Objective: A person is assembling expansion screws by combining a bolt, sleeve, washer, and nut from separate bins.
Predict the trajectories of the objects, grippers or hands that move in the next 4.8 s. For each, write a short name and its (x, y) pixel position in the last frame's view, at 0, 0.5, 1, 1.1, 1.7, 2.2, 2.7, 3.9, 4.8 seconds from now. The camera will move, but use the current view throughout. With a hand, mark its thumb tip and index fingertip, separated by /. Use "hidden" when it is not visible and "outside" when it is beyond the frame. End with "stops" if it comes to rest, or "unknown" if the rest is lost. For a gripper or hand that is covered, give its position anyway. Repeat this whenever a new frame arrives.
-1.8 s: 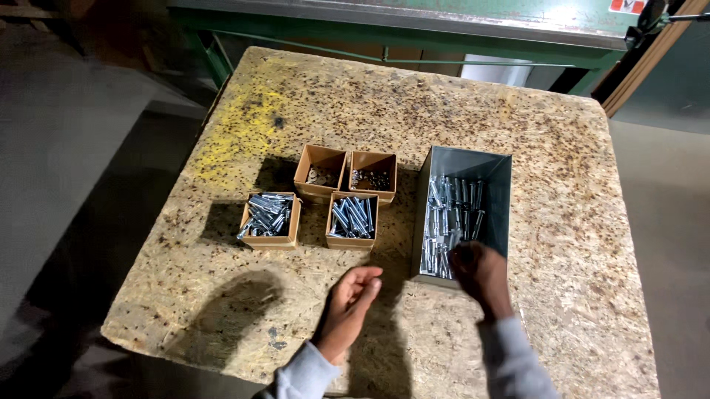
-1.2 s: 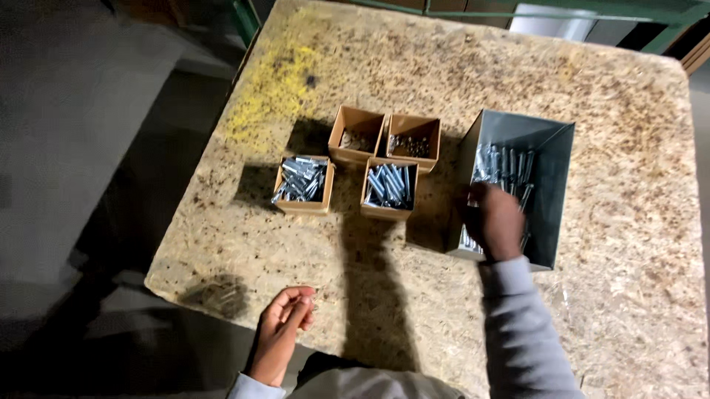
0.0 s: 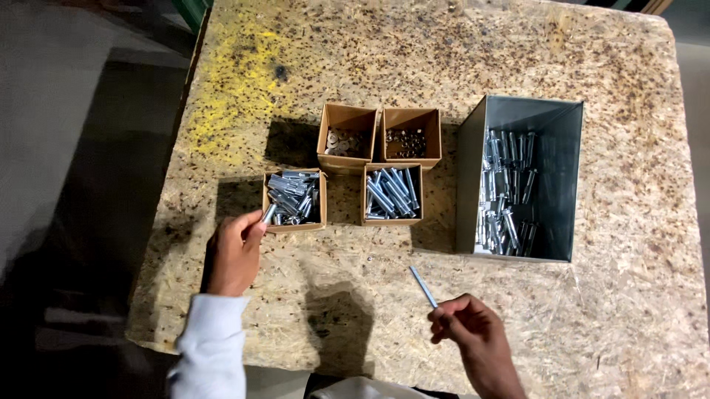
metal expansion sleeve: (268, 214) (391, 256) (444, 273) (453, 279) (367, 264) (323, 262) (326, 267) (404, 290) (395, 268)
threaded steel bolt: (424, 287) (442, 296) (462, 304) (460, 300) (367, 266) (327, 264) (331, 269) (403, 291) (394, 271)
flat metal washer: hidden hidden hidden hidden hidden hidden hidden (406, 267) (392, 246)
left hand: (262, 224)/(263, 214) (386, 259)/(386, 252) (443, 280)/(434, 268) (455, 287)/(443, 273) (367, 271)/(374, 250) (325, 268)/(336, 244) (329, 275)/(340, 250) (403, 301)/(414, 284) (395, 280)/(405, 259)
right hand: (437, 314)/(436, 317) (463, 325)/(453, 312) (483, 332)/(480, 322) (482, 331)/(488, 318) (402, 257)/(408, 255) (338, 134)/(350, 136) (348, 128)/(350, 134) (419, 276)/(413, 266) (372, 137)/(377, 142)

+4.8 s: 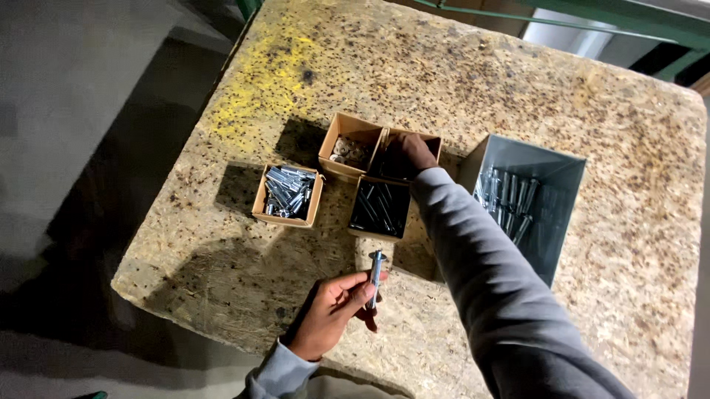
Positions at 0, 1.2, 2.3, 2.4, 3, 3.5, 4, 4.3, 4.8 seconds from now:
metal expansion sleeve: (375, 277) (390, 280) (409, 337) (410, 341) (414, 344) (413, 336) (413, 334) (413, 327) (422, 345)
threaded steel bolt: (375, 280) (389, 283) (407, 340) (408, 344) (412, 348) (411, 341) (409, 339) (410, 332) (420, 349)
flat metal washer: (378, 256) (394, 261) (421, 319) (422, 324) (427, 329) (425, 320) (425, 313) (425, 308) hidden
left hand: (373, 289)/(389, 272) (387, 292)/(401, 277) (407, 348)/(399, 358) (407, 352)/(396, 365) (411, 353)/(411, 361) (407, 349)/(412, 349) (406, 345)/(409, 348) (408, 340)/(414, 340) (418, 354)/(422, 359)
right hand: (391, 152)/(395, 158) (422, 202)/(416, 202) (436, 332)/(425, 323) (434, 335)/(422, 325) (441, 313)/(445, 320) (423, 312)/(423, 301) (427, 316)/(427, 328) (437, 321)/(422, 311) (420, 317)/(431, 317)

